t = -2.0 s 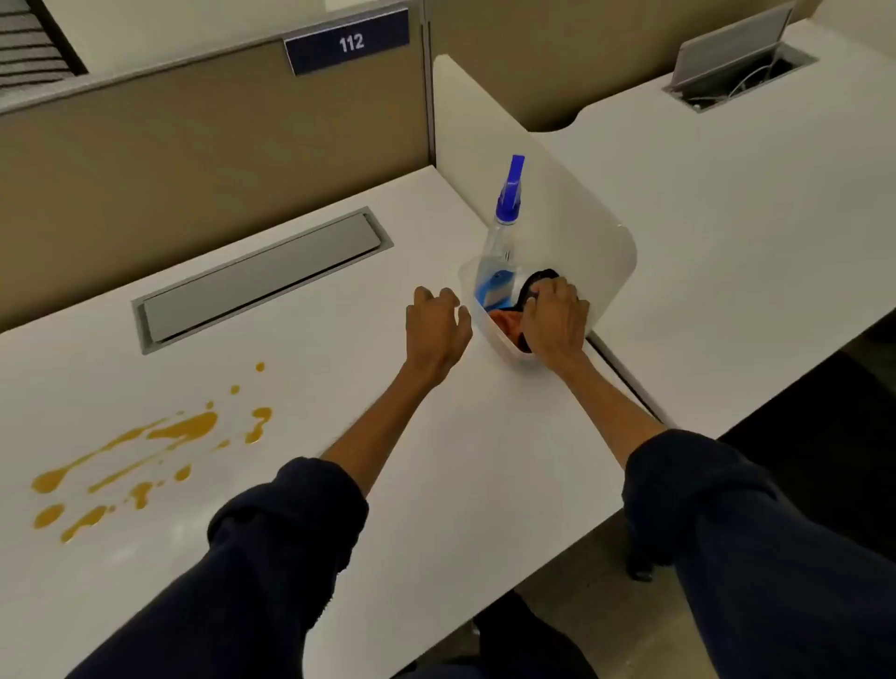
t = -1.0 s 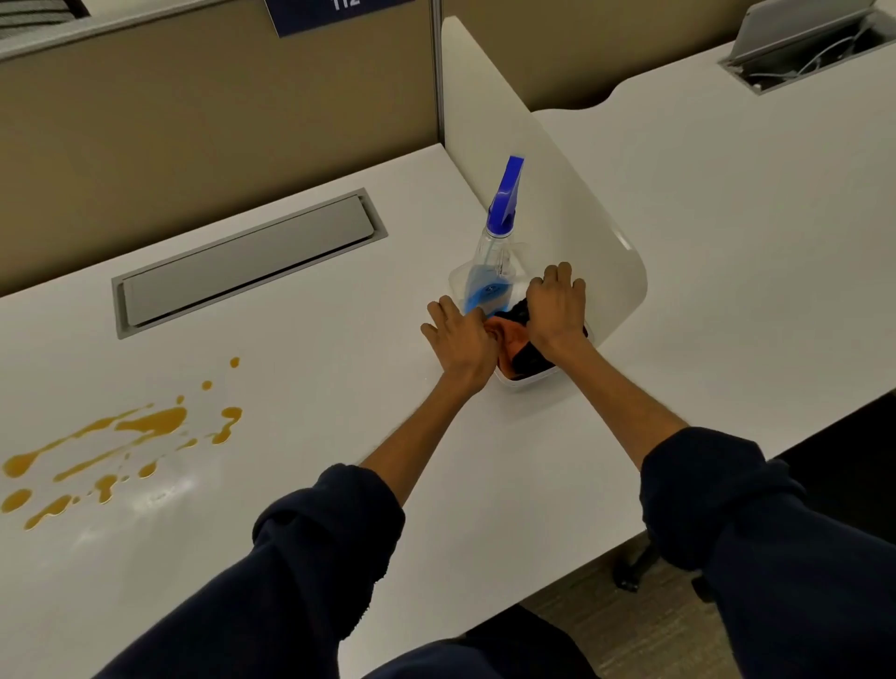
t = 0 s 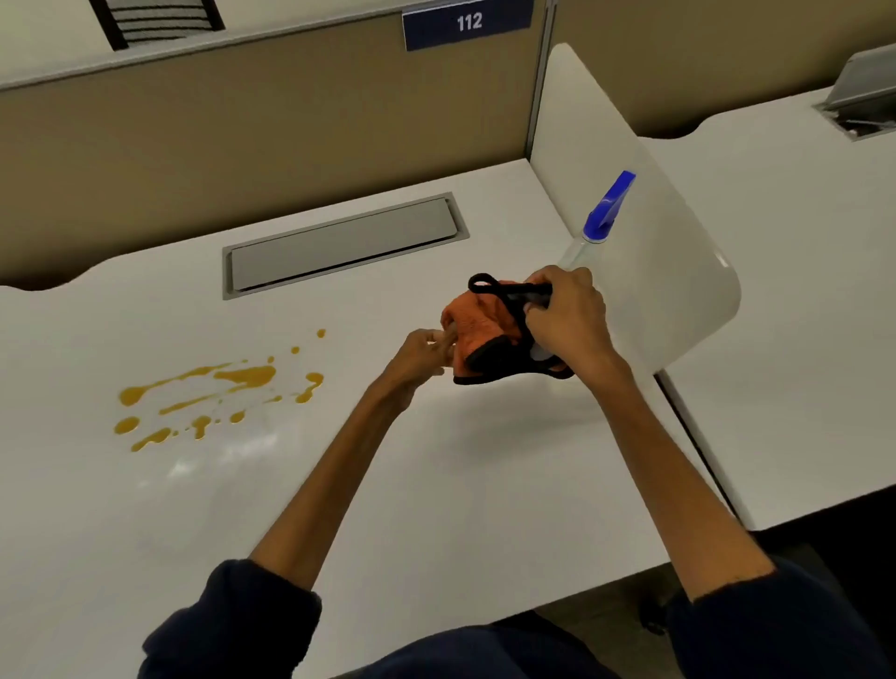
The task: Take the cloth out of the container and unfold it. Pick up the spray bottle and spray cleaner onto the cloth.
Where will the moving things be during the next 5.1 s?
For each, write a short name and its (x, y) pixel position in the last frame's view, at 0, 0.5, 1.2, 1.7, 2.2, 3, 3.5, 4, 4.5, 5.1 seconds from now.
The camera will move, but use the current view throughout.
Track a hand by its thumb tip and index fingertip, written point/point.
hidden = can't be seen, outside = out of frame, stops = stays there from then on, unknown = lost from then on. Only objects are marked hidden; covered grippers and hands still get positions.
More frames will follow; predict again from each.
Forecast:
orange cloth with black trim: (494, 332) (414, 336) (405, 352) (402, 350) (418, 344) (414, 338) (394, 330) (320, 326) (308, 330) (300, 329)
spray bottle with blue nozzle: (582, 249) (582, 249) (582, 249) (582, 249) (582, 249) (575, 263) (540, 236) (411, 371) (401, 397) (440, 396)
left hand: (460, 319)/(457, 350) (357, 307)/(392, 319) (381, 359)/(377, 323) (323, 315)/(392, 316) (390, 327)/(408, 321) (374, 320)/(399, 313) (355, 310)/(379, 305) (287, 305)/(325, 298) (257, 303)/(306, 296) (251, 306)/(291, 293)
right hand: (533, 297)/(536, 277) (452, 330)/(448, 315) (432, 341)/(460, 310) (429, 303)/(458, 274) (481, 293)/(508, 277) (571, 219)/(611, 207) (507, 163)/(530, 157) (341, 317)/(345, 310) (303, 323)/(336, 349) (358, 314)/(383, 337)

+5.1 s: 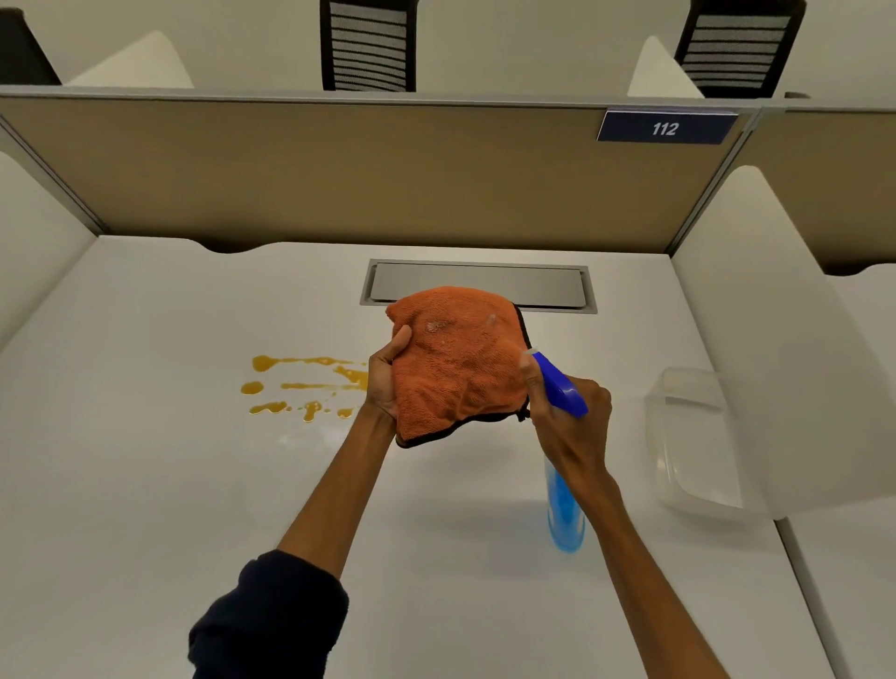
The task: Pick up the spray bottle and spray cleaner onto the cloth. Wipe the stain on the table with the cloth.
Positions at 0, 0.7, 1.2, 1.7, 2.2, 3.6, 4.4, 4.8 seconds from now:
orange cloth with black trim: (456, 360) (452, 356) (471, 382) (483, 390) (493, 388) (303, 427) (361, 369) (335, 407)
spray bottle with blue nozzle: (563, 465) (555, 467) (620, 424) (611, 425) (599, 453) stops
left hand: (430, 329)/(453, 325) (416, 324)/(454, 323) (428, 351)/(464, 350) (443, 355)/(477, 354) (453, 352)/(489, 350) (262, 418)/(281, 398) (212, 413)/(206, 388) (218, 412)/(212, 385)
right hand: (528, 367)/(538, 394) (518, 385)/(527, 410) (645, 347)/(618, 364) (607, 373)/(626, 351) (637, 366)/(681, 335) (318, 407)/(320, 407) (338, 366)/(337, 346) (304, 448)/(307, 403)

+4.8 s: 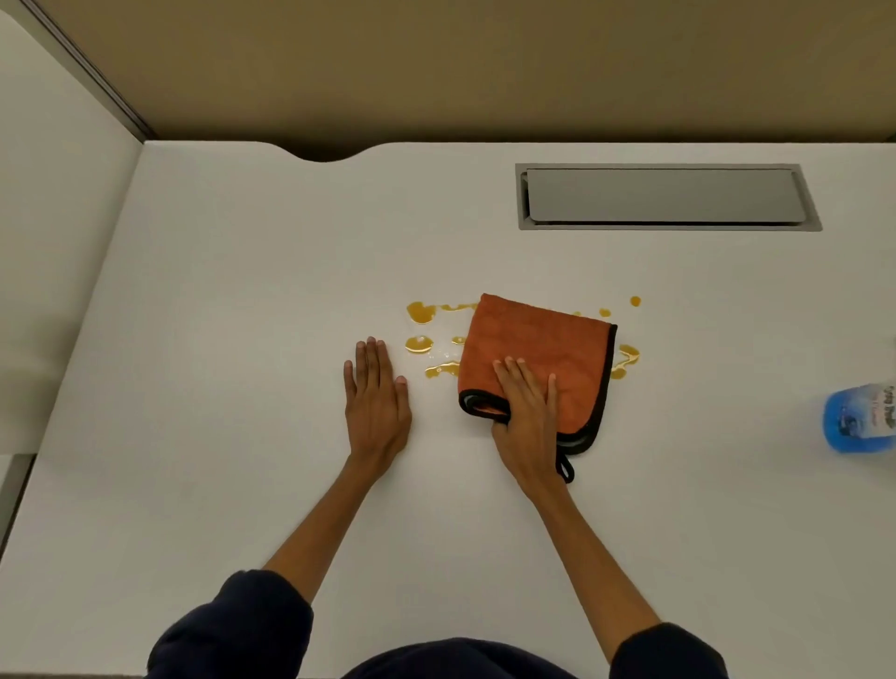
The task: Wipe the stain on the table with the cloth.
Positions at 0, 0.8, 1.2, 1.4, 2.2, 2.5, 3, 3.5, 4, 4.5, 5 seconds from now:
orange cloth with black trim: (538, 368) (573, 379) (581, 381) (594, 345) (475, 369) (467, 330) (482, 360) (482, 378) (455, 354) (586, 318) (584, 340)
right hand: (504, 416)/(501, 364) (517, 363)/(546, 327) (527, 373)/(544, 337) (536, 328)/(559, 299) (416, 371)/(425, 335) (416, 329)/(421, 300) (431, 356)/(439, 326) (433, 387)/(423, 357) (403, 360)/(405, 331) (540, 295)/(556, 271) (536, 313)/(562, 289)

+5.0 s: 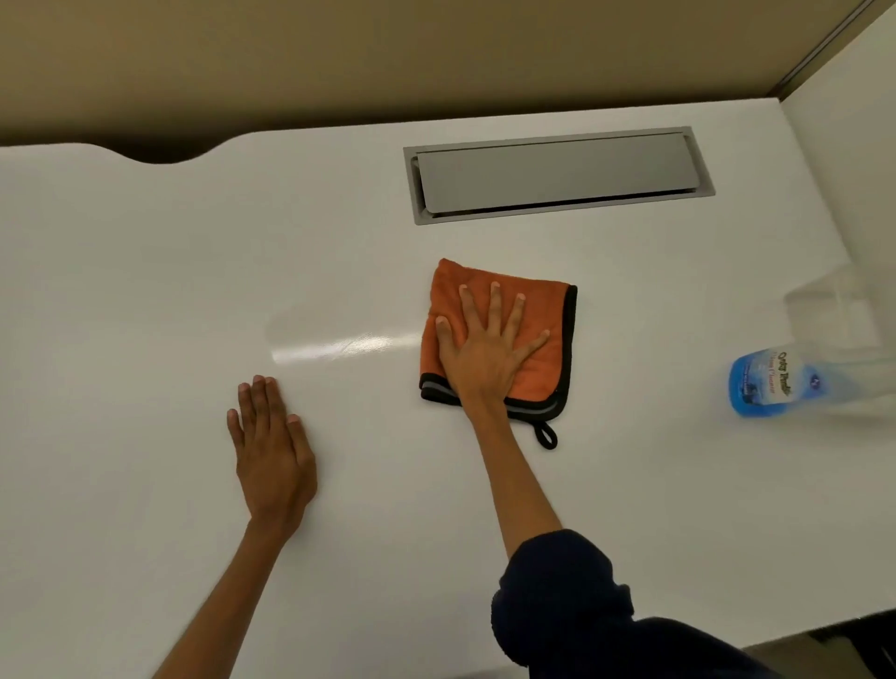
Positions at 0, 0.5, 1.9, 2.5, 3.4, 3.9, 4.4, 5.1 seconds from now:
orange cloth with black trim: (498, 342) (480, 353) (500, 340) (484, 334) (386, 418) (496, 349) (368, 396) (464, 403)
right hand: (444, 319)/(469, 289) (412, 344)/(434, 307) (441, 319)/(470, 293) (436, 310)/(474, 290) (326, 433)/(330, 381) (449, 334)/(478, 302) (313, 404)/(323, 355) (417, 378)/(450, 345)

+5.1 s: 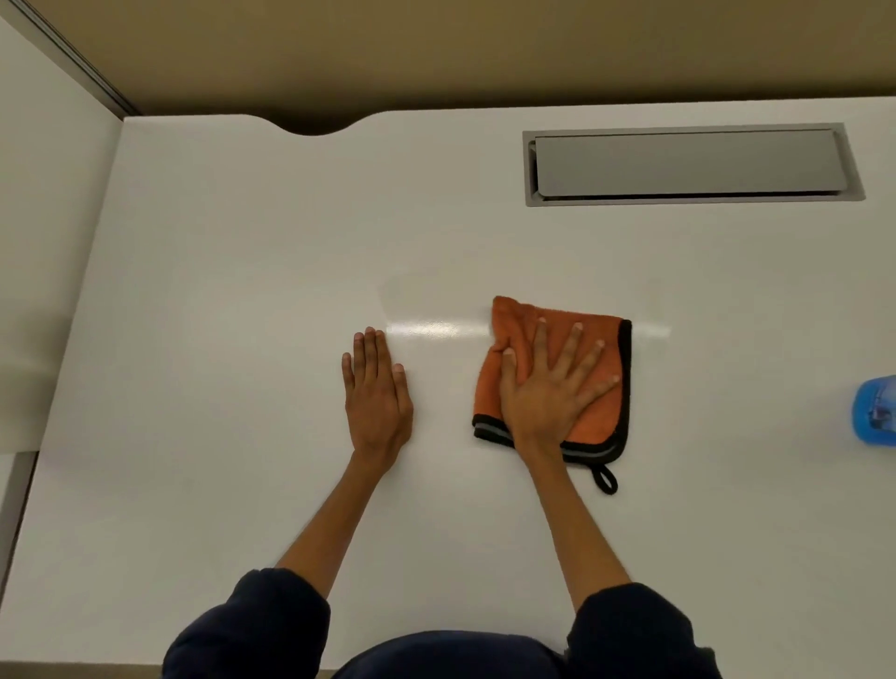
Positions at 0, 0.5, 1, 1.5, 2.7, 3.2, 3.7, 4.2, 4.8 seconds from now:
orange cloth with black trim: (554, 381) (501, 345) (519, 314) (457, 311) (555, 398) (479, 361) (472, 389) (461, 387) (475, 425)
left hand: (391, 367)/(373, 335) (389, 368)/(371, 335) (389, 368)/(373, 336) (390, 367)/(372, 334) (388, 368)/(372, 335) (390, 367)/(373, 335) (388, 371)/(367, 338) (419, 382)/(400, 383) (410, 421)/(405, 425)
right hand: (512, 351)/(547, 324) (447, 335)/(475, 297) (465, 306)/(489, 272) (388, 322)/(427, 262) (499, 382)/(537, 342) (418, 354)/(449, 314) (426, 387)/(463, 337) (499, 386)/(530, 364) (526, 419)/(545, 388)

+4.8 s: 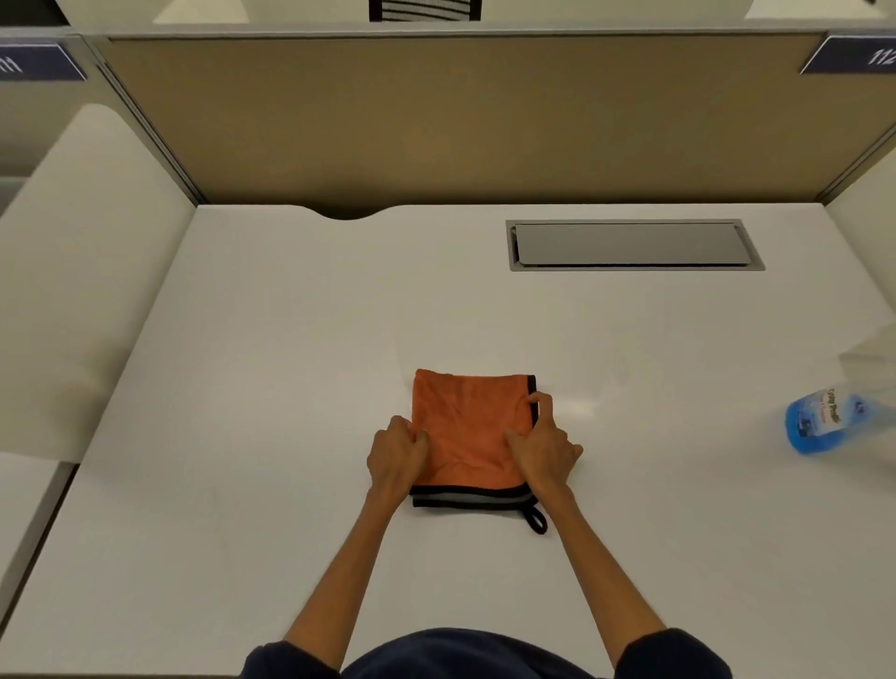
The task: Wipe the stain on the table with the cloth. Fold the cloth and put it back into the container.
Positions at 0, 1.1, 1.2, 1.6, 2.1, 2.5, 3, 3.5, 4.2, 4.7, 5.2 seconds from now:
orange cloth with black trim: (473, 435) (523, 407) (527, 399) (564, 379) (652, 417) (808, 476) outside outside outside outside outside
left hand: (418, 432)/(413, 438) (484, 390)/(468, 321) (490, 406)/(484, 337) (491, 380)/(497, 356) (591, 382)/(582, 366) (803, 489)/(751, 432) outside outside outside outside outside
right hand: (516, 428)/(531, 402) (561, 441)/(577, 348) (559, 437)/(568, 356) (611, 407)/(621, 369) (699, 426)/(731, 404) (845, 464)/(873, 454) outside outside outside outside outside

